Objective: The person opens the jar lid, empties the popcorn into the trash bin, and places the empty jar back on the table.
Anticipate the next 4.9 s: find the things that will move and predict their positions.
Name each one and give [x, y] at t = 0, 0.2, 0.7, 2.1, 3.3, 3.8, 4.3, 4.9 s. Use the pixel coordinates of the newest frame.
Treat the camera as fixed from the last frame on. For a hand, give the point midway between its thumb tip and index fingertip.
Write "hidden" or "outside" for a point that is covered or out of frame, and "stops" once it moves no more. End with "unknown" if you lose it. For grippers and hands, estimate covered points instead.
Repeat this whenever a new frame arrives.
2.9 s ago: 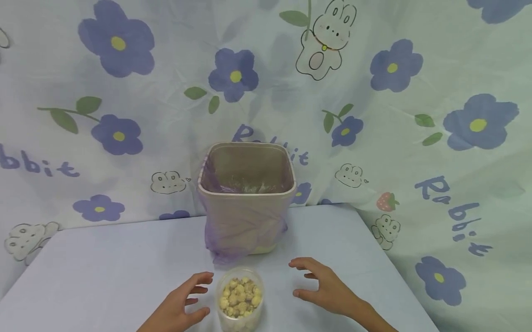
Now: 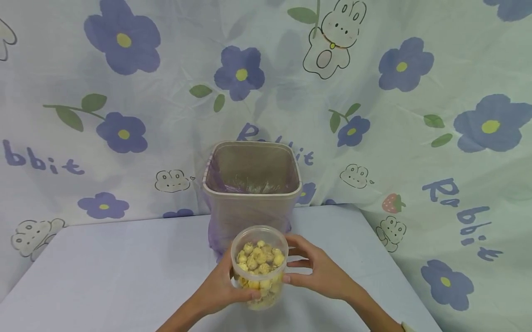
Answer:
clear plastic jar: [259, 268] [261, 261] [266, 258] [266, 256] [267, 261] [264, 251] [266, 256] [270, 259]
clear round jar lid: [259, 252] [261, 244] [270, 244] [268, 241] [269, 244] [265, 235] [269, 241] [273, 243]
yellow popcorn: [259, 264] [261, 256] [267, 253] [266, 251] [267, 256] [264, 247] [266, 252] [270, 256]
left hand: [248, 263] [249, 255] [258, 253] [255, 251] [256, 255] [252, 246] [256, 251] [259, 255]
right hand: [270, 258] [270, 250] [263, 245] [263, 249] [268, 246] [263, 240] [264, 241] [276, 238]

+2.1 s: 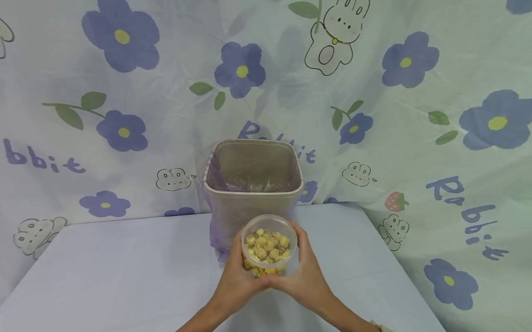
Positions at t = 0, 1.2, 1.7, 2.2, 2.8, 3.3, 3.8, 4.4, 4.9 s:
right hand: [264, 248] [269, 246] [264, 240] [265, 241] [277, 238] [271, 240] [273, 241] [277, 241] [270, 243]

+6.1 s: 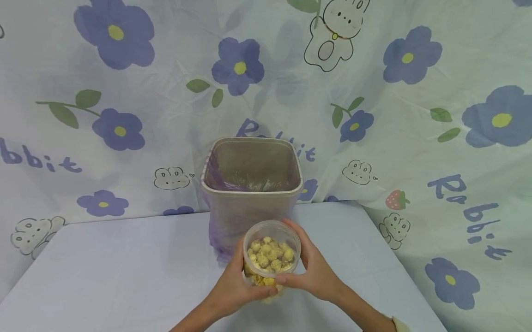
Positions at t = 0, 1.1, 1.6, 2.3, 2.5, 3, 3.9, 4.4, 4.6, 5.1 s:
clear plastic jar: [270, 262] [271, 264] [272, 262] [272, 266] [271, 267] [266, 265] [257, 260] stops
clear round jar lid: [272, 247] [273, 250] [277, 248] [275, 252] [278, 249] [310, 233] [346, 235] [348, 248] [347, 258] [349, 262]
yellow popcorn: [269, 258] [271, 261] [272, 259] [272, 263] [271, 264] [266, 260] [257, 256] stops
left hand: [259, 258] [259, 261] [260, 258] [259, 263] [259, 263] [254, 260] [245, 255] [243, 253] stops
right hand: [270, 246] [269, 248] [271, 248] [270, 251] [273, 246] [304, 232] [339, 235] [342, 247] [342, 253] [344, 263]

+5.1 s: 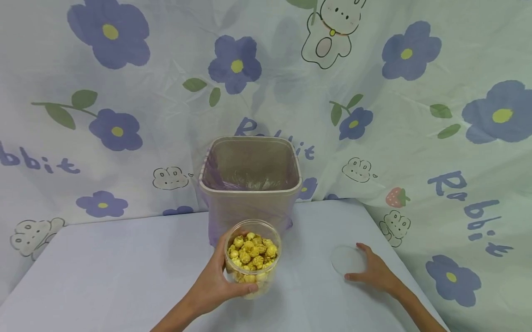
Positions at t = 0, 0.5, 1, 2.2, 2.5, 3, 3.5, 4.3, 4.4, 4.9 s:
clear plastic jar: [253, 259] [249, 259] [235, 252] [187, 232] [173, 224] [158, 214] [151, 193] [187, 143] [192, 142] [202, 142]
yellow popcorn: [252, 255] [248, 254] [235, 249] [187, 230] [173, 222] [158, 213] [151, 193] [183, 145] [188, 145] [202, 146]
left hand: [239, 252] [235, 252] [221, 247] [171, 229] [155, 220] [139, 208] [134, 188] [173, 143] [178, 143] [193, 141]
right hand: [344, 262] [344, 267] [343, 260] [329, 207] [319, 189] [293, 164] [275, 155] stops

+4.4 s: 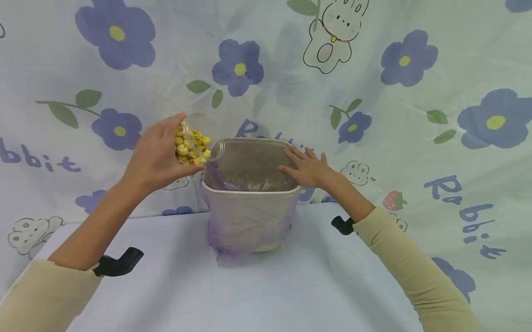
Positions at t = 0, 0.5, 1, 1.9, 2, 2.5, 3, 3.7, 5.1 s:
clear plastic jar: [194, 142] [205, 143] [207, 144] [211, 145] [212, 145] [217, 145] [224, 147] [230, 149] [238, 152]
yellow popcorn: [191, 146] [204, 146] [212, 150] [218, 153] [220, 155] [224, 157] [227, 156] [229, 161] [263, 188]
left hand: [181, 143] [196, 141] [201, 142] [209, 146] [210, 146] [213, 148] [218, 150] [220, 149] [228, 157]

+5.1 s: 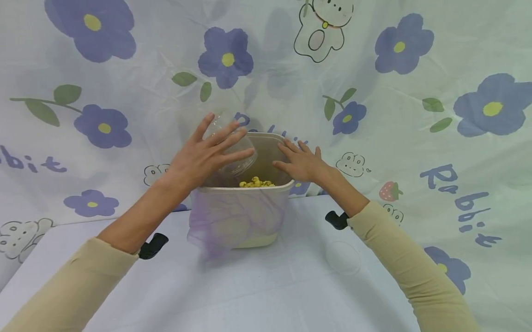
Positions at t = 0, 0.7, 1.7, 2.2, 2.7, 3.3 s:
clear plastic jar: [228, 148] [220, 148] [195, 131] [150, 154] [133, 215] [138, 258]
left hand: [218, 153] [216, 158] [176, 134] [131, 146] [113, 210] [116, 254]

